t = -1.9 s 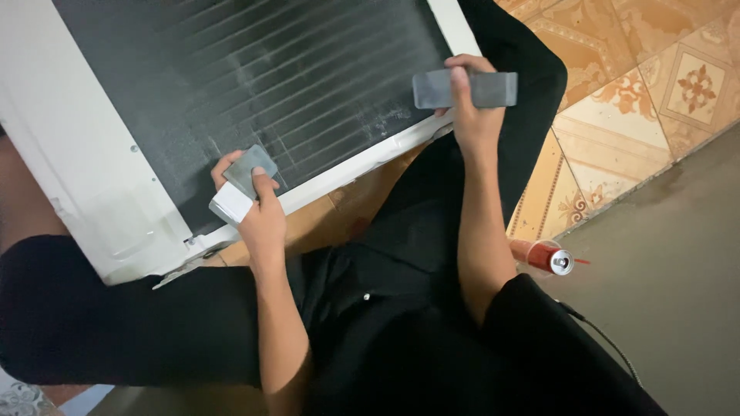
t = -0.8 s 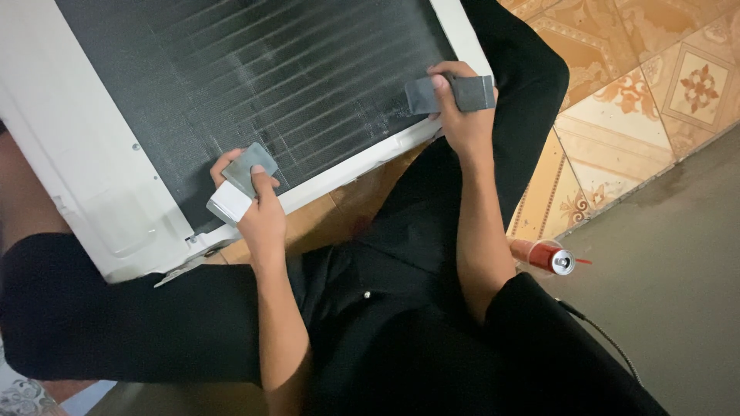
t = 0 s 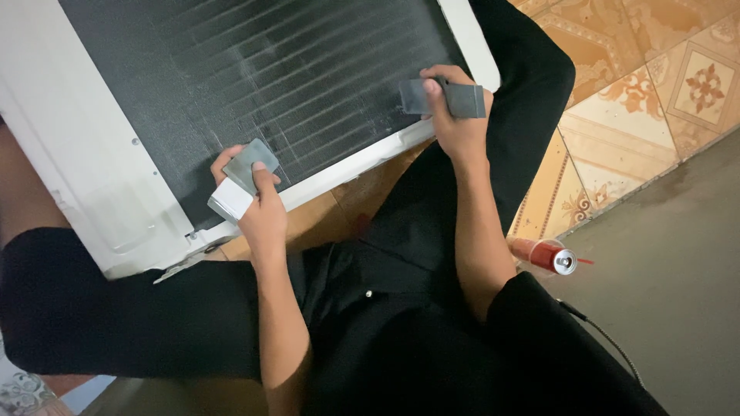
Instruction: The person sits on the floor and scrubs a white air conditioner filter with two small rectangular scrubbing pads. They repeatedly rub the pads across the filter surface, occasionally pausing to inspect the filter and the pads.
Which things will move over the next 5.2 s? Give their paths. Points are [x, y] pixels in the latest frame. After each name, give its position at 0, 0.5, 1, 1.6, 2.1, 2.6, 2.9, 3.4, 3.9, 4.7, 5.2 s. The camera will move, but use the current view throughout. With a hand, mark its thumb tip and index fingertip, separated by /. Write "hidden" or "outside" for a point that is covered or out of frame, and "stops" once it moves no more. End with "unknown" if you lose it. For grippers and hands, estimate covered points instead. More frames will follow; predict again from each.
gray metal scraper plate with white end: [243, 181] [243, 182] [244, 182] [244, 180] [244, 179] [245, 185] [247, 182] [240, 172] [236, 165] [232, 158] [199, 168]
dark gray metal scraper plate: [443, 98] [451, 91] [442, 97] [444, 94] [440, 94] [426, 102] [420, 107] stops
left hand: [259, 171]/[240, 147] [261, 170]/[240, 147] [261, 171]/[243, 148] [262, 168]/[243, 147] [260, 169]/[241, 146] [253, 170]/[246, 149] [255, 171]/[249, 150] [256, 163]/[240, 137] [277, 162]/[209, 129] [278, 160]/[216, 126] [243, 159]/[207, 135]
right hand: [424, 81]/[423, 73] [440, 76]/[437, 65] [420, 83]/[420, 74] [426, 81]/[427, 69] [417, 80]/[417, 73] [400, 100]/[401, 78] [399, 103]/[399, 78] [396, 104]/[396, 81] stops

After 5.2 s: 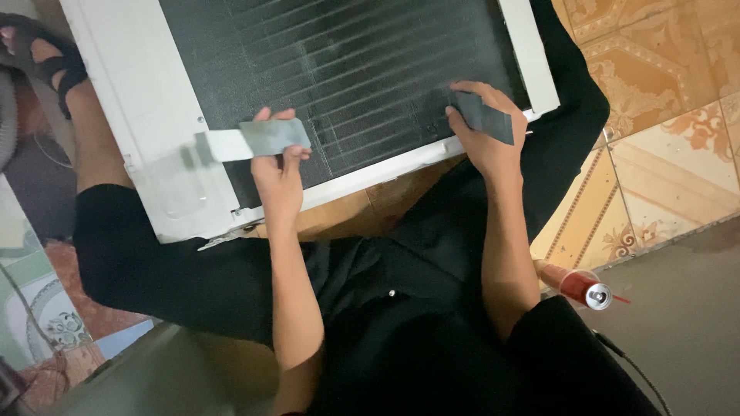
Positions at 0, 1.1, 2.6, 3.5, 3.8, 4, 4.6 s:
gray metal scraper plate with white end: [253, 140] [301, 146] [312, 140] [321, 151] [326, 149] [323, 147] [334, 149]
dark gray metal scraper plate: [478, 114] [404, 119] [379, 143] [367, 139] [365, 144] stops
left hand: [295, 138]/[266, 110] [340, 162]/[310, 121] [343, 167]/[316, 126] [352, 174]/[325, 127] [351, 172]/[326, 124] [348, 172]/[326, 122] [355, 171]/[324, 114]
right hand: [451, 106]/[455, 85] [374, 115]/[368, 107] [344, 151]/[350, 134] [337, 150]/[339, 127] [338, 162]/[334, 126] [341, 167]/[339, 130] [347, 177]/[347, 124]

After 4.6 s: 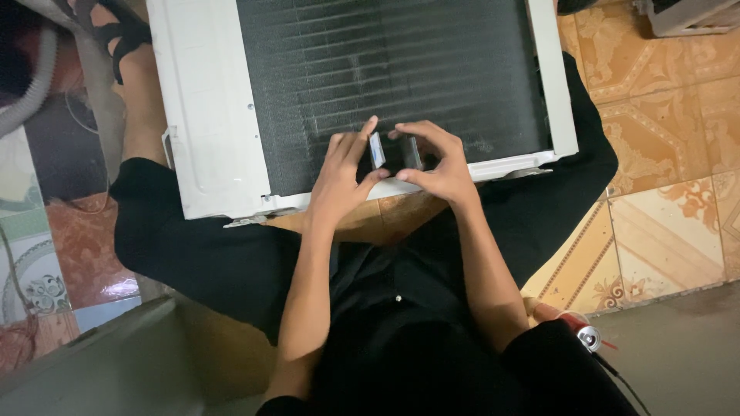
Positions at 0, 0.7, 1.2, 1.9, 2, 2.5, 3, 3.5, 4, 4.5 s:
gray metal scraper plate with white end: [377, 151] [374, 155] [359, 150] [353, 145] [355, 142] [370, 150] [342, 129] [265, 150] [293, 138] [306, 135]
dark gray metal scraper plate: [413, 153] [408, 155] [420, 141] [408, 147] [414, 138] [402, 147] [448, 125] [411, 121] [393, 140] [400, 135]
left hand: [393, 175]/[374, 118] [395, 169]/[383, 130] [380, 164]/[367, 127] [375, 159]/[352, 112] [378, 158]/[355, 111] [390, 164]/[373, 114] [354, 135]/[332, 99] [279, 152]/[250, 126] [302, 147]/[282, 113] [314, 141]/[300, 109]
right hand: [389, 177]/[395, 130] [388, 174]/[397, 143] [399, 155]/[410, 126] [389, 156]/[394, 130] [395, 148]/[400, 122] [386, 160]/[387, 130] [432, 122]/[449, 86] [418, 120]/[411, 96] [400, 128]/[391, 120] [417, 112]/[396, 115]

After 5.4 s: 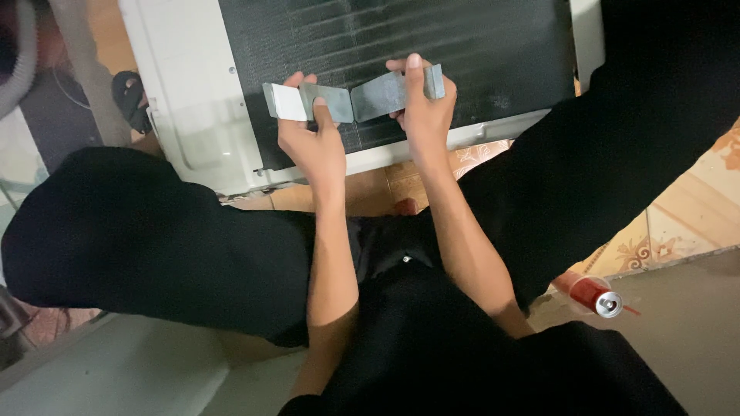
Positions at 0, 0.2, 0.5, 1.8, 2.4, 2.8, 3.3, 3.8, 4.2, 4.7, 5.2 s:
gray metal scraper plate with white end: [308, 103] [308, 102] [310, 102] [312, 101] [313, 106] [329, 101] [340, 115] [339, 121] [335, 115] stops
dark gray metal scraper plate: [398, 91] [397, 92] [398, 92] [394, 88] [390, 93] [400, 89] [374, 98] [366, 113] [363, 116] [357, 114] [362, 107]
left hand: [321, 108]/[299, 75] [321, 111]/[302, 76] [322, 109]/[303, 76] [325, 106]/[308, 75] [323, 100]/[310, 74] [343, 101]/[334, 79] [351, 112]/[357, 90] [353, 122]/[354, 99] [350, 124]/[351, 101] [351, 127]/[353, 100] [351, 116]/[350, 105]
right hand: [413, 61]/[389, 69] [411, 59]/[386, 70] [412, 60]/[387, 70] [408, 57]/[385, 69] [404, 59]/[383, 70] [379, 86]/[386, 60] [363, 112]/[368, 78] [361, 136]/[362, 98] [356, 135]/[360, 102] [352, 132]/[357, 98] [354, 119]/[364, 108]

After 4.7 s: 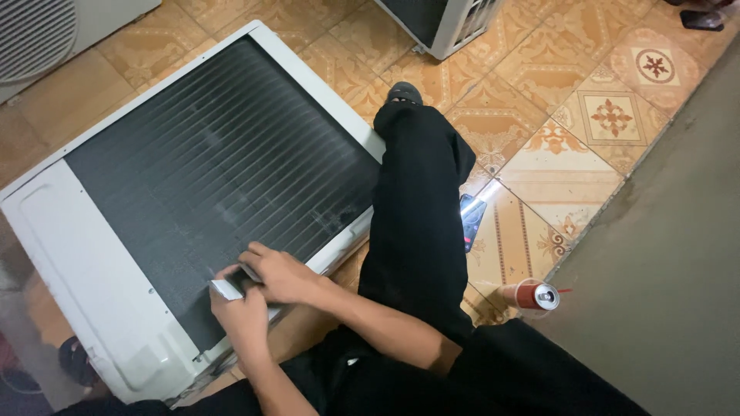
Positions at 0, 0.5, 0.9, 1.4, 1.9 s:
gray metal scraper plate with white end: [229, 288] [228, 287] [226, 291] [231, 286] [209, 294]
dark gray metal scraper plate: [249, 275] [248, 270] [257, 255] [258, 258] [268, 241]
left hand: [248, 287]/[240, 268] [243, 280]/[240, 272] [239, 273]/[236, 266] [236, 269]/[238, 262] [210, 283]/[211, 274]
right hand: [250, 290]/[243, 264] [244, 281]/[250, 269] [259, 259]/[247, 249] [264, 265]/[260, 260] [265, 248]/[249, 242]

